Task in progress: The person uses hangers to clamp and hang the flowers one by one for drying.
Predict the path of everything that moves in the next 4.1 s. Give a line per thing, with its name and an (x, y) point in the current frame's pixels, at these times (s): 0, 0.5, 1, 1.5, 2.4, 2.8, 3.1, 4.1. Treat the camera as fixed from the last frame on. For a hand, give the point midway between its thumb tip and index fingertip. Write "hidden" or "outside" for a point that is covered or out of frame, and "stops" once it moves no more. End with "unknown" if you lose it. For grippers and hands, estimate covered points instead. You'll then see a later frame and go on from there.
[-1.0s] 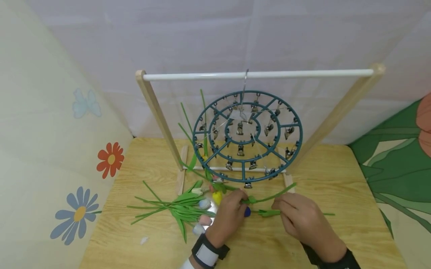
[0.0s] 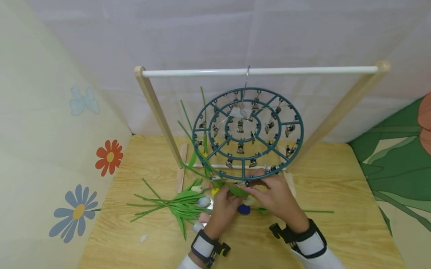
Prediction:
white tulip: (231, 188) (225, 186) (232, 181) (237, 181) (241, 181) stops
dark blue tulip: (265, 211) (265, 211) (265, 211) (265, 211) (282, 210) (282, 209) (283, 208) (283, 202)
left hand: (253, 193) (254, 190) (257, 189) (252, 188) (237, 189) (237, 198) (248, 207) (273, 209)
right hand: (253, 184) (250, 185) (249, 185) (258, 191) (316, 210) (312, 210) (315, 209) (304, 198)

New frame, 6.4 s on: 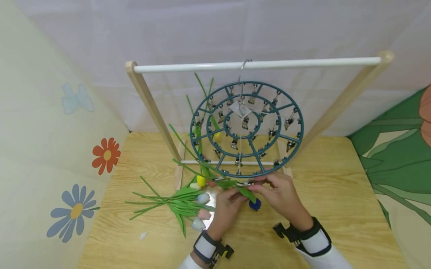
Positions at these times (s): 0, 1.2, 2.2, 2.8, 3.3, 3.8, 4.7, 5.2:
pale pink tulip: (178, 206) (178, 206) (178, 205) (195, 205) (225, 208) (232, 200) (226, 196) (229, 197)
left hand: (258, 193) (217, 199) (175, 204) (188, 205) (220, 207) (233, 206) (244, 200) (248, 205)
right hand: (259, 186) (266, 187) (288, 190) (276, 198) (249, 213) (255, 206) (269, 195) (280, 171)

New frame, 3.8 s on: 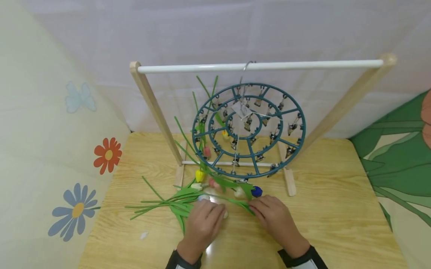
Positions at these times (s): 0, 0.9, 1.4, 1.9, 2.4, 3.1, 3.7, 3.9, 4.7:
pale pink tulip: (232, 201) (226, 197) (228, 198) (236, 194) (238, 193) (238, 189) (241, 184) stops
white tulip: (185, 205) (185, 205) (185, 205) (185, 205) (185, 205) (185, 205) (185, 205) (185, 205) (193, 209)
left hand: (234, 207) (244, 201) (248, 206) (253, 203) (254, 199) (254, 196) (244, 196) (227, 200) (176, 202)
right hand: (255, 207) (270, 196) (281, 172) (277, 179) (267, 188) (259, 187) (263, 187) (271, 185) (306, 185)

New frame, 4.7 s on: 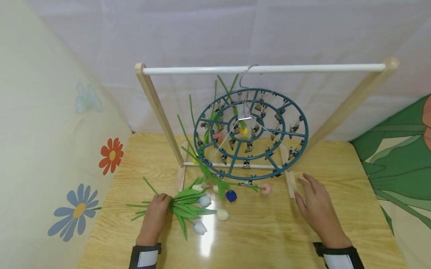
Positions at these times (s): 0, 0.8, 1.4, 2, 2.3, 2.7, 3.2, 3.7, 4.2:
white tulip: (195, 209) (206, 207) (226, 207) (233, 197) (230, 198) (230, 198) (228, 195) (226, 193) (225, 188)
left hand: (177, 202) (189, 203) (219, 204) (245, 212) (251, 202) (251, 205) (250, 208) (249, 208) (245, 200)
right hand: (306, 187) (288, 195) (262, 210) (265, 210) (257, 211) (270, 201) (283, 171) (271, 186) (258, 193)

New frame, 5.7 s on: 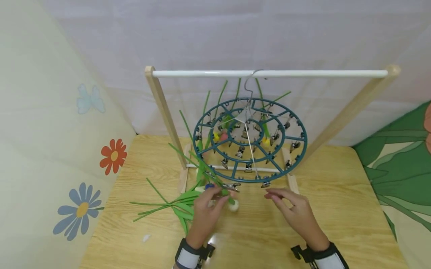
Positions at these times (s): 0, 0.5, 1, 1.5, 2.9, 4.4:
white tulip: (220, 187) (242, 187) stops
light blue tulip: (184, 203) (184, 203) (186, 199) (189, 199) (240, 211) (231, 209)
left hand: (235, 194) (198, 191) (179, 198) (181, 200) (244, 222) (248, 220)
right hand: (279, 194) (302, 184) (305, 192) (297, 199) (261, 219) (281, 177)

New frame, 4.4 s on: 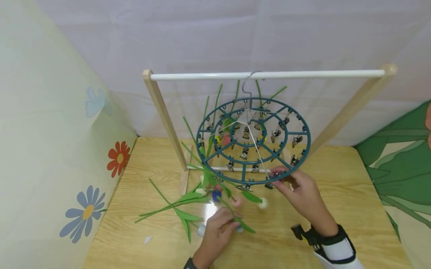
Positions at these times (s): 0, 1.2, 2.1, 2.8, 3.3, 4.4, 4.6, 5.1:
light blue tulip: (232, 212) (237, 201) (217, 190) (210, 185) (218, 181) stops
light blue tulip: (182, 214) (182, 214) (182, 214) (182, 214) (182, 214) (185, 210) (185, 211) (190, 206)
left hand: (250, 222) (252, 206) (234, 195) (223, 186) (204, 186) (179, 204) (177, 206) (181, 204)
right hand: (281, 178) (255, 200) (274, 195) (292, 193) (299, 196) (291, 204) (289, 204) (286, 207)

